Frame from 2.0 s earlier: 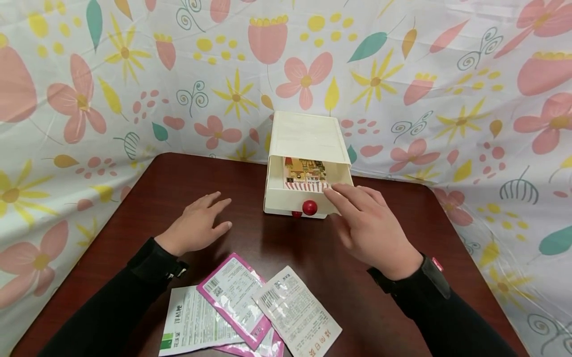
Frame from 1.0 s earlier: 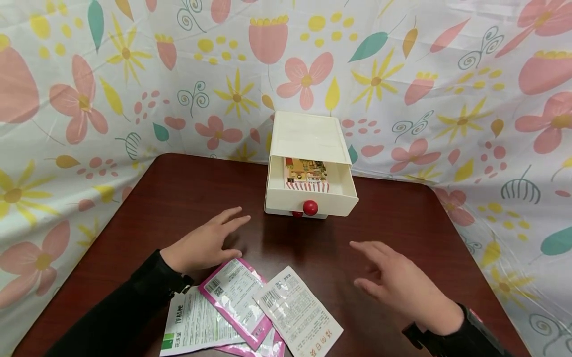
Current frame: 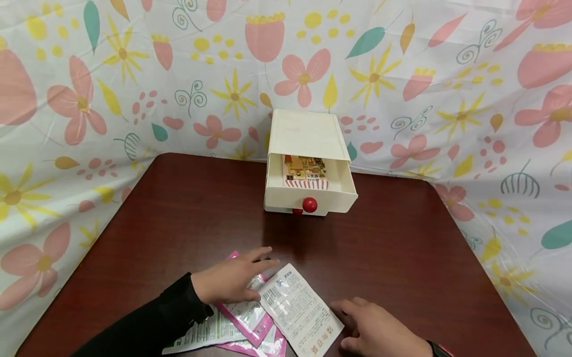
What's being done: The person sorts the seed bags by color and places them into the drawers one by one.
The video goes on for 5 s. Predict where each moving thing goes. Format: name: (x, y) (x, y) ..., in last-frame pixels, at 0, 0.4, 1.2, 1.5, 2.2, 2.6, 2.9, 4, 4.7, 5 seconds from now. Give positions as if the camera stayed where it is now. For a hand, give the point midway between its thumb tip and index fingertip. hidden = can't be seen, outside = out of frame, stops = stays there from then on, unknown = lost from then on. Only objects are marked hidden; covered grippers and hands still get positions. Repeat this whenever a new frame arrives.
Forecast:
white seed packet with red-striped yellow front: (299, 310) (298, 310) (296, 306) (296, 306) (293, 305) (294, 305) (293, 305) (301, 301) (301, 292) (299, 290)
left hand: (278, 280) (282, 288) (283, 294) (283, 294) (284, 296) (284, 296) (285, 297) (287, 293) stops
right hand: (343, 329) (341, 332) (331, 326) (330, 326) (326, 324) (324, 323) (320, 323) (338, 327) (328, 317) (327, 311)

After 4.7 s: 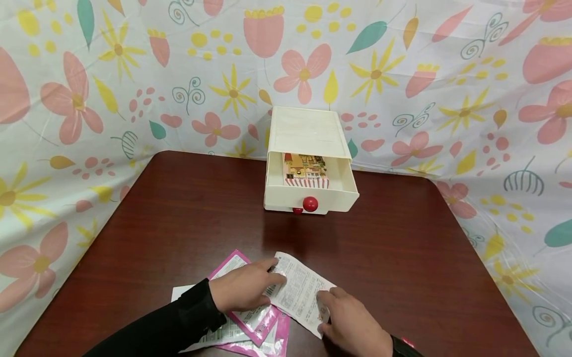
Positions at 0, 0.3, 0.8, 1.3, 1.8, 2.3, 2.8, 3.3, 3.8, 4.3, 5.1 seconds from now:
white seed packet with red-striped yellow front: (301, 293) (300, 291) (301, 289) (301, 281) (302, 278) (300, 274) (299, 267) (301, 251) (306, 244) (324, 225) (365, 192)
left hand: (287, 293) (287, 291) (297, 292) (301, 292) (301, 290) (298, 288) (293, 280) (282, 262) (278, 256) (272, 239) (252, 203)
right hand: (329, 317) (328, 311) (320, 297) (314, 289) (317, 287) (321, 281) (326, 273) (337, 263) (355, 251) (377, 239) (430, 219)

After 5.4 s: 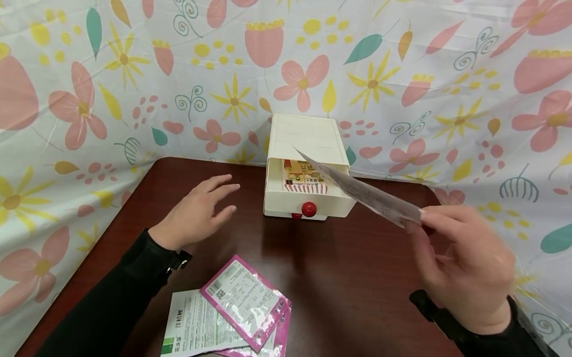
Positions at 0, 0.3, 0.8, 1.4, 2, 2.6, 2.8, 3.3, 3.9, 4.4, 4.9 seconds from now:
white seed packet with red-striped yellow front: (365, 195) (340, 190) (319, 198) (313, 190) (304, 183) (303, 180) (304, 176) stops
left hand: (244, 199) (241, 199) (240, 201) (240, 202) (240, 203) (240, 205) (240, 206) (240, 207) (241, 204) (237, 179) (256, 161)
right hand: (423, 222) (400, 227) (366, 223) (347, 209) (330, 202) (322, 198) (322, 196) (321, 198) (322, 199) (326, 208) (326, 215)

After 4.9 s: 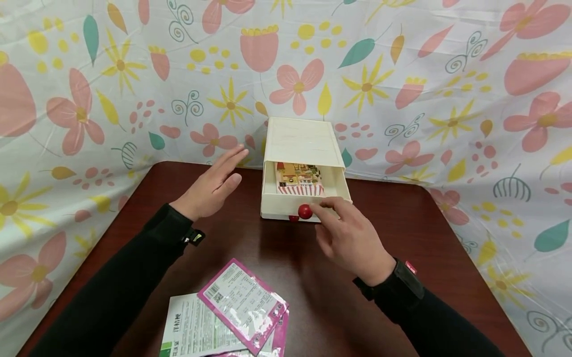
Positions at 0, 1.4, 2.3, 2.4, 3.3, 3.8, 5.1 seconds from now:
cream drawer with red knob: (305, 197) (308, 197) (305, 187) (306, 186) (304, 178) stops
left hand: (252, 164) (280, 160) stops
right hand: (321, 217) (313, 218) (309, 203) (310, 201) (311, 187) (310, 180) (314, 184)

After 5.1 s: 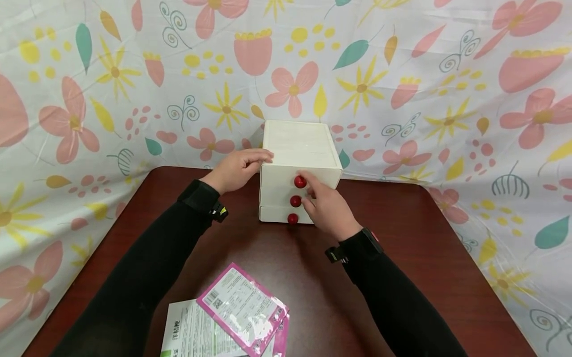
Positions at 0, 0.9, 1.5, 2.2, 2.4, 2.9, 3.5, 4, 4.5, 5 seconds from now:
right hand: (310, 186) (316, 202) (303, 202) (299, 201) (300, 202) (301, 202) (301, 207) (302, 212) (303, 216) (303, 221)

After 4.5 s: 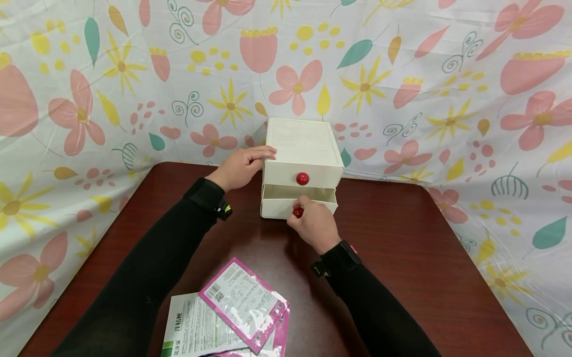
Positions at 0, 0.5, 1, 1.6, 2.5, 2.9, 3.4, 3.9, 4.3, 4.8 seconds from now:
cream drawer with red knob: (299, 203) (299, 205) (300, 208) (300, 212) stops
left hand: (280, 157) (279, 157) (279, 157) (279, 157) (280, 158) (279, 158) (279, 158) (279, 158) (278, 158) (249, 192)
right hand: (305, 213) (305, 217) (306, 223) (305, 230) (305, 236) (304, 238) (317, 244) (332, 253) (342, 262) (340, 265)

